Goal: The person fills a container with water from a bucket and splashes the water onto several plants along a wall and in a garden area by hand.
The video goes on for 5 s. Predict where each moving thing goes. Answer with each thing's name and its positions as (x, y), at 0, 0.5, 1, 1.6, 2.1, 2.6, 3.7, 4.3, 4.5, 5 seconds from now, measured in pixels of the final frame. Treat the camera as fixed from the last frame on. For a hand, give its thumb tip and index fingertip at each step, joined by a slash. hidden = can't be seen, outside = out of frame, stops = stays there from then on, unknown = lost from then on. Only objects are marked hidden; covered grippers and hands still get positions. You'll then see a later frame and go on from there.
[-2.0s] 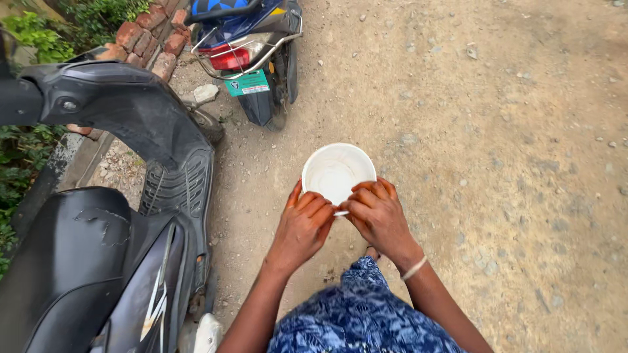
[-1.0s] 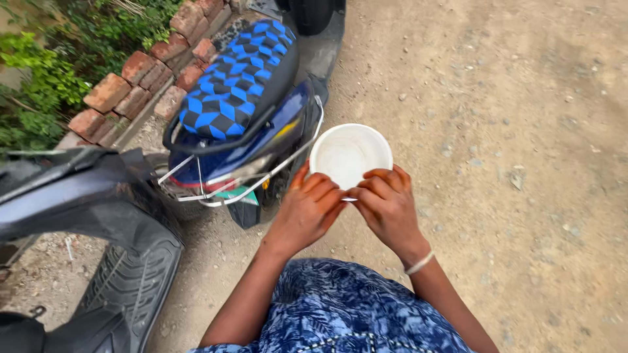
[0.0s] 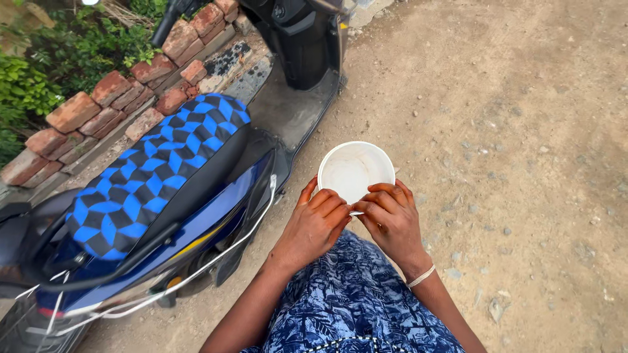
small white paint tub with red and blue label: (356, 176) (427, 23) outside outside outside outside outside outside outside outside
left hand: (349, 221)/(349, 210) (418, 60)/(417, 51) outside outside outside outside outside outside outside outside
right hand: (359, 214)/(358, 207) (422, 59)/(424, 51) outside outside outside outside outside outside outside outside

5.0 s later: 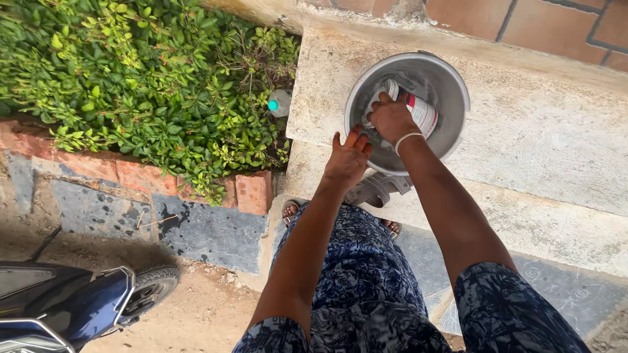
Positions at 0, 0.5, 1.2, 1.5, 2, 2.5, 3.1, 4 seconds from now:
small white paint tub with red and blue label: (404, 110) (390, 102) (416, 119) (368, 286) outside outside outside outside
left hand: (363, 161)/(366, 146) (363, 158)/(370, 148) (376, 177)/(349, 147) (259, 259)/(248, 236) outside outside outside outside
right hand: (378, 121)/(375, 120) (385, 119)/(383, 121) (406, 157)/(411, 154) (359, 318)/(371, 304) outside outside outside outside

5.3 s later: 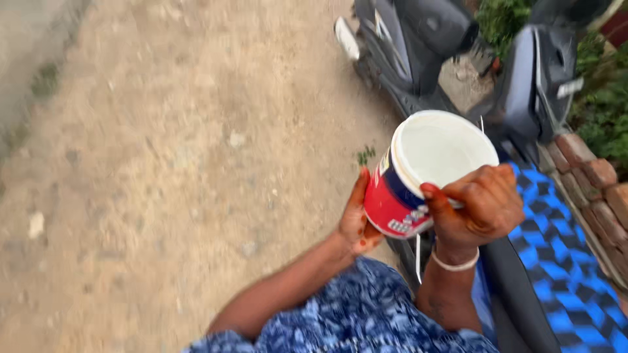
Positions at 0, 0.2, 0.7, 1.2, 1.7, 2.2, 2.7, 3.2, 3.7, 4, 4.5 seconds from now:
small white paint tub with red and blue label: (426, 175) (385, 94) outside outside outside outside outside outside outside outside outside
left hand: (362, 174)/(409, 175) (333, 106)/(371, 109) (285, 10)/(318, 17) outside outside outside outside outside outside outside outside
right hand: (417, 180)/(448, 201) (370, 82)/(397, 98) outside outside outside outside outside outside outside outside outside

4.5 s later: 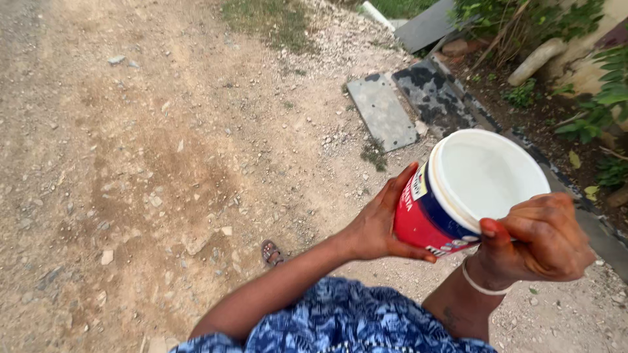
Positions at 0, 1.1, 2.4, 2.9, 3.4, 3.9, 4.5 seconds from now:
small white paint tub with red and blue label: (467, 194) outside outside outside outside outside outside
left hand: (427, 259)/(411, 156) outside outside outside outside outside outside
right hand: (478, 214)/(502, 216) outside outside outside outside outside outside

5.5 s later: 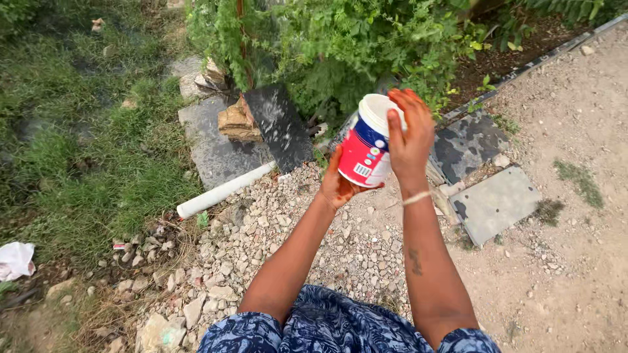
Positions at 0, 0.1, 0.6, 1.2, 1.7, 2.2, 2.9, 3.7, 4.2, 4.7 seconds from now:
small white paint tub with red and blue label: (373, 141) (397, 153) (329, 66) (245, 187) (406, 173) (563, 202) outside outside outside outside
left hand: (336, 144)/(368, 142) (356, 153)/(388, 151) (310, 90)/(339, 85) (226, 199)/(248, 196) (377, 181)/(396, 181) (507, 198)/(492, 191) outside outside outside outside
right hand: (392, 109)/(393, 97) (428, 128)/(431, 114) (362, 49)/(385, 21) (305, 206)/(308, 192) (396, 185)/(444, 167) (538, 221)/(612, 196) outside outside outside outside

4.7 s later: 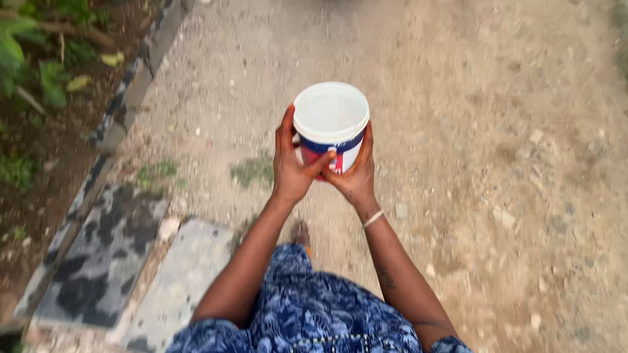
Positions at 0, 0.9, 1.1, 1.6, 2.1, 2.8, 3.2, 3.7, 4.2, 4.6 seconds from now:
small white paint tub with red and blue label: (331, 128) outside outside outside outside outside outside outside outside outside
left hand: (335, 155)/(289, 107) outside outside outside outside outside outside outside outside outside
right hand: (318, 169)/(369, 122) outside outside outside outside outside outside outside outside outside

